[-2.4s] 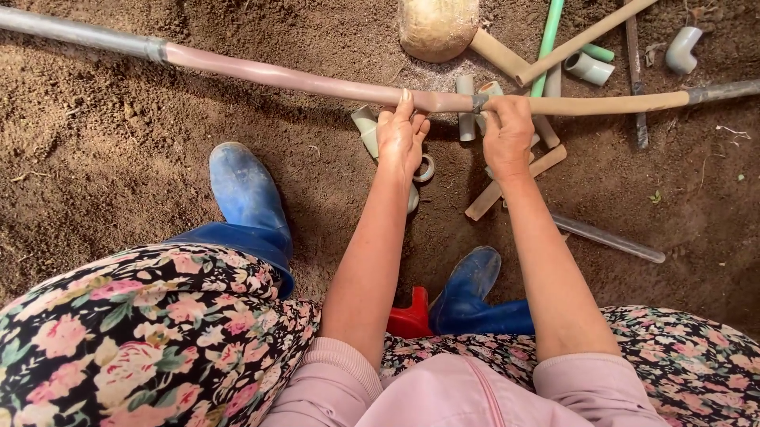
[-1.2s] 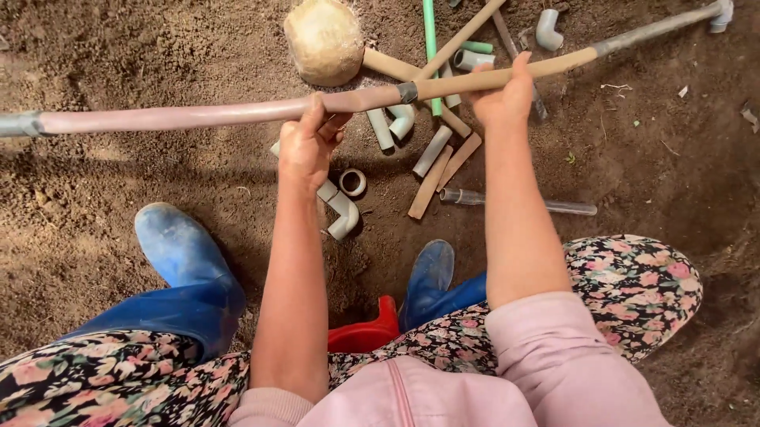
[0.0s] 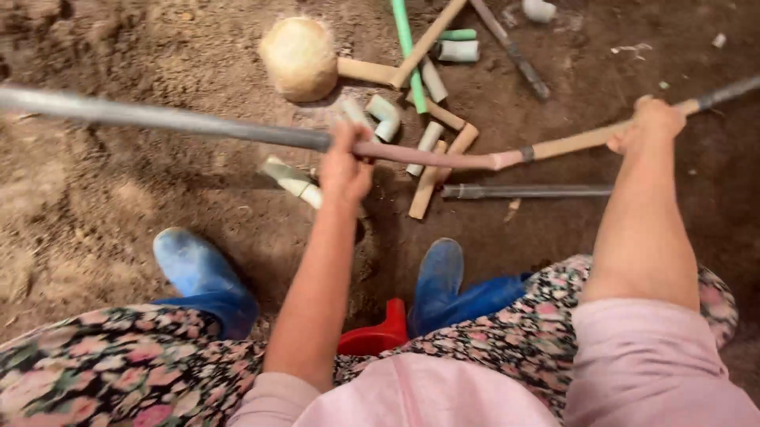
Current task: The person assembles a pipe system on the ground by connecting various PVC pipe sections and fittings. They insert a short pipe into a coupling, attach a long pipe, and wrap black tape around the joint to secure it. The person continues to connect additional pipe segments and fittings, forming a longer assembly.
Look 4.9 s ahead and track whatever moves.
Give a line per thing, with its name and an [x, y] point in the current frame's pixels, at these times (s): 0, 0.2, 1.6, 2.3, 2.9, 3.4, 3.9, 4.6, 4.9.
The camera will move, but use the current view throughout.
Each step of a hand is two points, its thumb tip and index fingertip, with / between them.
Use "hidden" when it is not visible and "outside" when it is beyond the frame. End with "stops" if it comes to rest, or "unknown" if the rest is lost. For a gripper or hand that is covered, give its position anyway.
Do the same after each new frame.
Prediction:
long gray, pink and tan pipe assembly: [422, 157] [443, 159] [548, 109] [559, 107] [554, 110] [544, 132] [544, 132] [551, 104] [562, 106]
short gray pipe with coupling: [534, 191] [534, 191] [534, 191] [534, 191] [507, 193] [371, 175] [187, 202] outside outside
left hand: [348, 119]/[356, 126] [379, 112]/[377, 116] [393, 111]/[394, 112] [311, 123]/[328, 135] [331, 141]/[338, 153] [424, 98]/[411, 56] unknown
right hand: [645, 96]/[657, 107] [537, 83]/[551, 62] [498, 100]/[513, 103] [521, 123]/[514, 132] [468, 189]/[473, 172] [406, 62]/[423, 51] [307, 87]/[299, 67] [342, 122]/[327, 95] [392, 129]/[366, 103]

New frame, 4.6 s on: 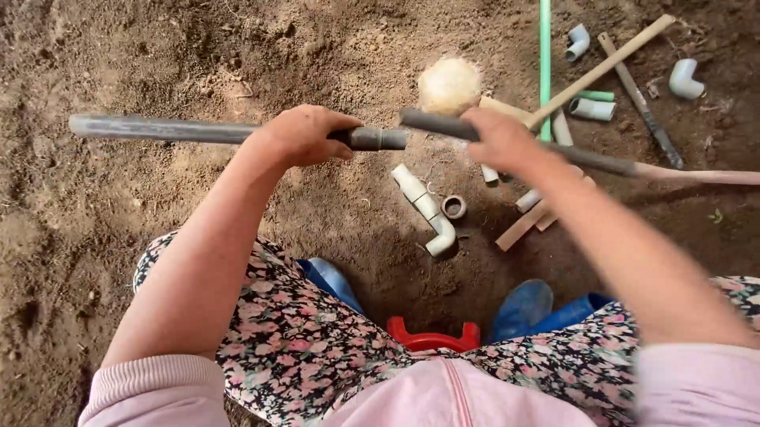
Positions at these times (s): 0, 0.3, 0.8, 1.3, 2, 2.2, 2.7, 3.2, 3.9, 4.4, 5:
long gray, pink and tan pipe assembly: [695, 176] [712, 177] [707, 162] [698, 163] [680, 166] [675, 166] [669, 167] [665, 167] [640, 172] stops
short gray pipe with coupling: [232, 133] [234, 129] [252, 126] [225, 115] [222, 120] [231, 127] [311, 114] [305, 95] [361, 87] [303, 134] [283, 130]
left hand: [352, 157]/[357, 128] [355, 152]/[361, 120] [352, 153]/[364, 115] [347, 154]/[360, 115] [347, 168]/[365, 131] [350, 166]/[366, 130] [350, 120]/[366, 84] [254, 26]/[237, 25] [345, 89]/[331, 97] [365, 159]/[372, 153] [357, 139]/[358, 112]
right hand: [468, 154]/[462, 130] [524, 164]/[504, 139] [500, 160]/[490, 141] [491, 155]/[484, 145] [492, 167]/[480, 162] [490, 170]/[482, 162] [489, 164]/[486, 152] [482, 160]/[482, 150] [451, 170]/[453, 158] [423, 187]/[428, 171] [422, 227]/[438, 213]

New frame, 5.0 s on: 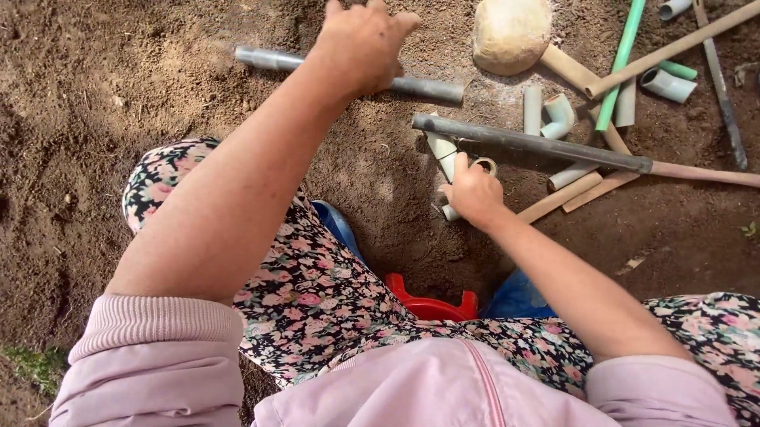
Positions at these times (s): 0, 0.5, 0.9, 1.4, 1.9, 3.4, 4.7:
long gray, pink and tan pipe assembly: [707, 174] [707, 174] [707, 174] [714, 170] outside outside outside
pale gray elbow fitting assembly: [449, 164] [384, 154] [385, 95] [408, 65] [419, 71] [414, 81] [481, 83]
left hand: [399, 71]/[404, 36] [402, 90]/[365, 71] [418, 70]/[398, 12] [402, 93]/[451, 41] [416, 108]/[456, 74] [424, 125]/[437, 89] [430, 82]/[437, 57]
right hand: [441, 187]/[461, 174] [384, 181]/[383, 176] [407, 113]/[406, 105] [488, 127]/[472, 123] [561, 116]/[541, 69] [513, 141]/[494, 95] [526, 131]/[549, 93]

